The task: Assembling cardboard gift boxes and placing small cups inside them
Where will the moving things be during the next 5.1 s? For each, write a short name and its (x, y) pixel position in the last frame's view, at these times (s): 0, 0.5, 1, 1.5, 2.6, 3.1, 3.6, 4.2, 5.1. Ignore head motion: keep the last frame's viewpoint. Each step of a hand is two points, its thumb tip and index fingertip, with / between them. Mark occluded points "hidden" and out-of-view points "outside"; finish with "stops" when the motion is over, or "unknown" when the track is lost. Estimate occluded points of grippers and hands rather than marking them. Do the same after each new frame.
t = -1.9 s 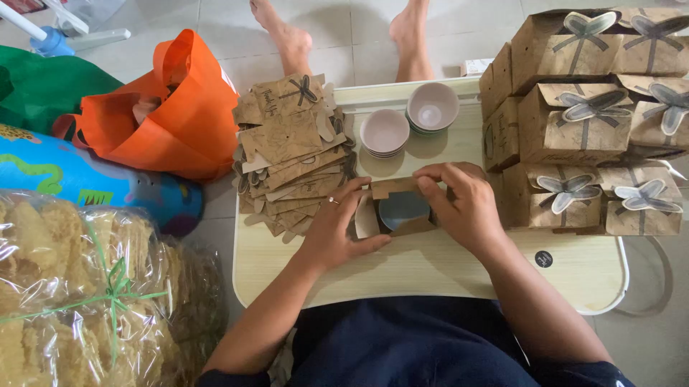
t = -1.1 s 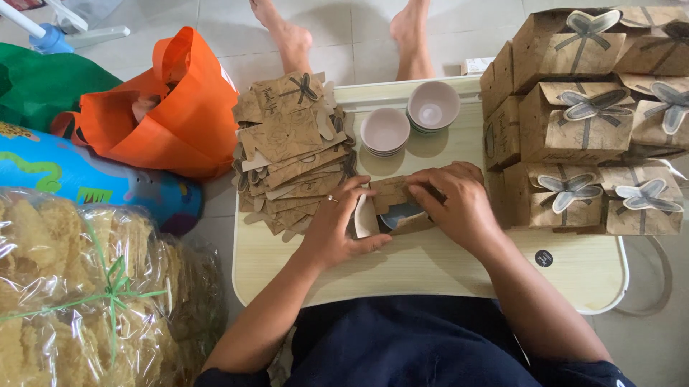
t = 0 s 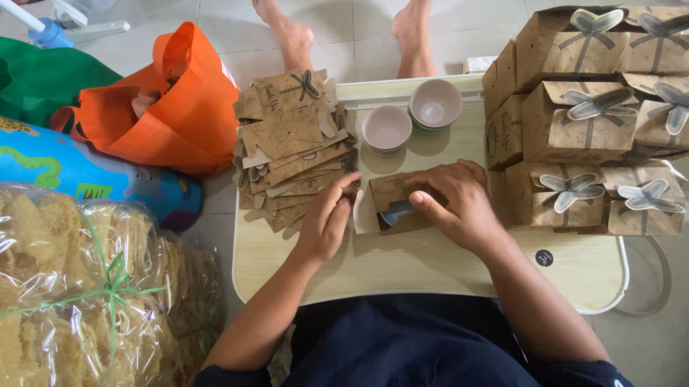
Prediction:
left hand: (344, 200)/(360, 174) (351, 200)/(366, 177) (355, 202)/(368, 180) (355, 203)/(375, 180) (365, 210)/(373, 204) (373, 216)/(376, 204) (369, 206)/(371, 194) (368, 211)/(372, 197) (363, 228)/(374, 199)
right hand: (410, 196)/(407, 182) (407, 197)/(404, 184) (410, 187)/(405, 184) (412, 187)/(412, 189) (402, 192)/(404, 186) (399, 196)/(413, 193) (407, 230)/(419, 231) (407, 202)/(413, 165) (428, 213)/(405, 214)

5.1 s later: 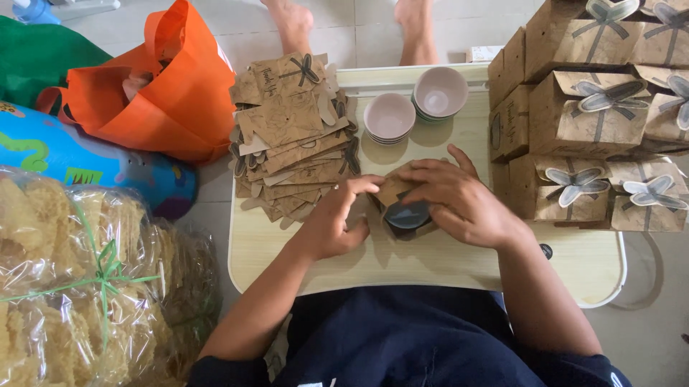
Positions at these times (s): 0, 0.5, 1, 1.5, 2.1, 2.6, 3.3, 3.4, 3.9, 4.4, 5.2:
brown cardboard gift box: (404, 202) (404, 202) (391, 190) (390, 182) (393, 177) (398, 182) (398, 205) (399, 203) (398, 204) (398, 203) (398, 197)
small blue cup: (407, 211) (409, 213) (396, 196) (392, 186) (400, 183) (411, 185) (410, 201) (413, 198) (412, 193) stops
left hand: (363, 220)/(376, 190) (375, 221)/(381, 201) (355, 203)/(370, 177) (354, 205)/(365, 176) (363, 205)/(366, 180) (381, 213)/(378, 187) (391, 242)/(395, 181) (392, 240)/(394, 180) (396, 246)/(395, 184) (392, 239)/(396, 185) (393, 232)/(395, 179)
right hand: (431, 205)/(407, 206) (446, 213)/(420, 214) (418, 224)/(405, 214) (431, 206)/(423, 209) (414, 198)/(408, 196) (408, 212)/(409, 193) (401, 239)/(405, 232) (406, 224)/(406, 213) (408, 209)/(407, 205) (413, 211)/(412, 209) (419, 212)/(413, 208)

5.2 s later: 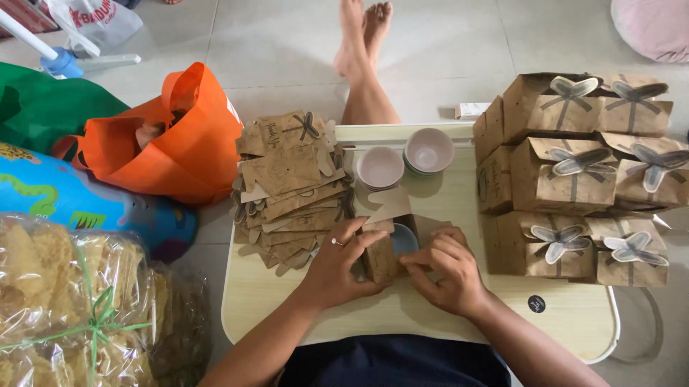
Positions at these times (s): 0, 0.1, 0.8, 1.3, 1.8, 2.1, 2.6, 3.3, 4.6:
brown cardboard gift box: (390, 247) (388, 247) (381, 240) (389, 250) (391, 251) (394, 254) (408, 266) (407, 269) (397, 266)
small blue cup: (402, 242) (400, 240) (393, 233) (402, 239) (403, 240) (407, 239) (415, 257) (419, 264) hidden
left hand: (385, 281)/(387, 230) (384, 282)/(385, 230) (376, 273)/(378, 226) (380, 288)/(387, 234) (386, 287)/(386, 232) (386, 294)/(391, 234) (385, 296)/(394, 239) (383, 300)/(396, 241) (378, 293)/(392, 234)
right hand: (410, 262)/(403, 258) (408, 259)/(403, 255) (408, 255)/(401, 249) (402, 254)/(402, 246) (403, 253)/(404, 247) (402, 255)/(403, 246) (421, 239)/(421, 222) (421, 237)/(425, 211) (413, 245)/(405, 241)

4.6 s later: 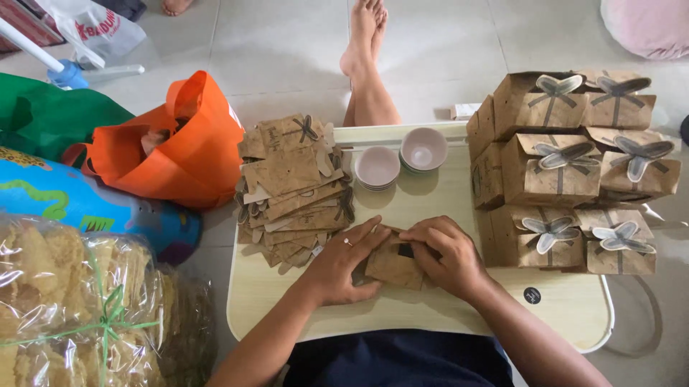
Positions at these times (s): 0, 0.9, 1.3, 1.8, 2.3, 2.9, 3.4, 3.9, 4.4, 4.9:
brown cardboard gift box: (396, 260) (400, 235) (392, 239) (394, 238) (388, 236) (385, 236) stops
small blue cup: hidden (412, 241) (403, 245) (402, 243) (399, 242) (400, 243) (398, 238) (400, 241) hidden hidden
left hand: (378, 287)/(390, 230) (371, 273)/(378, 213) (377, 271)/(376, 209) (374, 274)/(377, 215) (375, 275)/(376, 215) (372, 272)/(376, 217) stops
right hand: (412, 239)/(403, 236) (432, 214)/(438, 221) (415, 231)/(421, 226) (418, 232)/(421, 213) (407, 237)/(406, 218) (401, 245)/(397, 223) (416, 235)/(408, 219) (406, 238)/(401, 224) (397, 252)/(394, 228) (397, 257)/(395, 227)

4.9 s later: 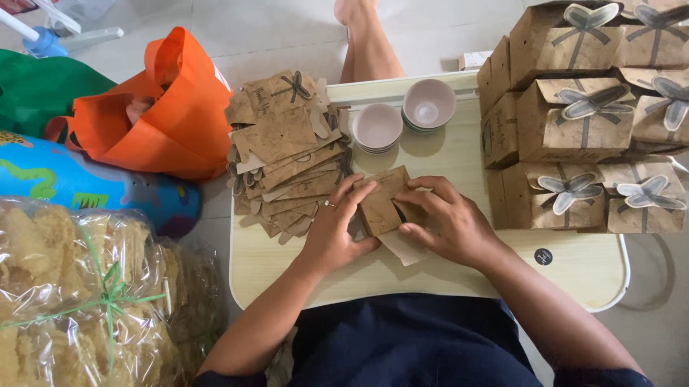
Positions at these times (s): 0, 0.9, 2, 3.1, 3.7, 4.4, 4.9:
brown cardboard gift box: (385, 202) (386, 203) (388, 198) (400, 210) (388, 223) (400, 226) (400, 224)
left hand: (374, 240)/(376, 183) (392, 248)/(378, 189) (390, 233)/(374, 177) (382, 228)/(379, 199) (392, 259)/(376, 218) (388, 258)/(386, 199) (389, 257)/(389, 189)
right hand: (401, 226)/(398, 195) (411, 211)/(404, 197) (395, 252)/(387, 214) (431, 209)/(416, 197) (413, 211)/(412, 206) (409, 208)/(408, 204) (408, 209)/(405, 204)

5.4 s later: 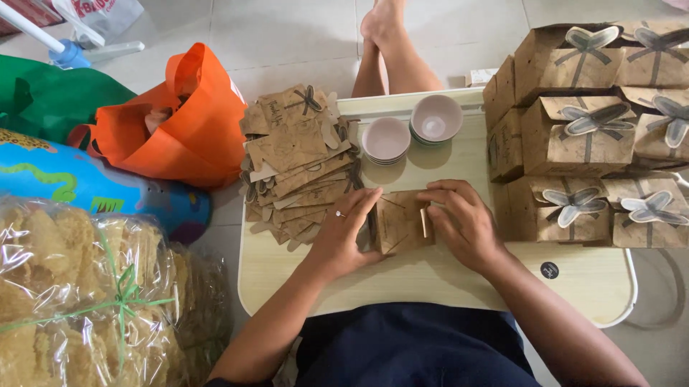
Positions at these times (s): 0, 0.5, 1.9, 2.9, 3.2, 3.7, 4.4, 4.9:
brown cardboard gift box: (404, 221) (410, 232) (406, 241) (404, 240) (397, 228) (398, 233) (396, 224) (398, 214)
left hand: (380, 251)/(382, 189) (395, 263)/(388, 191) (400, 281)/(389, 194) (400, 277)/(388, 195) (386, 277)/(371, 194) (393, 277)/(376, 202) (385, 252)/(371, 187) (385, 243)/(379, 198)
right hand: (430, 206)/(419, 192) (418, 223)/(421, 213) (415, 234)/(415, 215) (409, 233)/(411, 220) (428, 218)/(434, 188) (421, 225)/(413, 190) (414, 236)/(422, 189) (425, 230)/(410, 203)

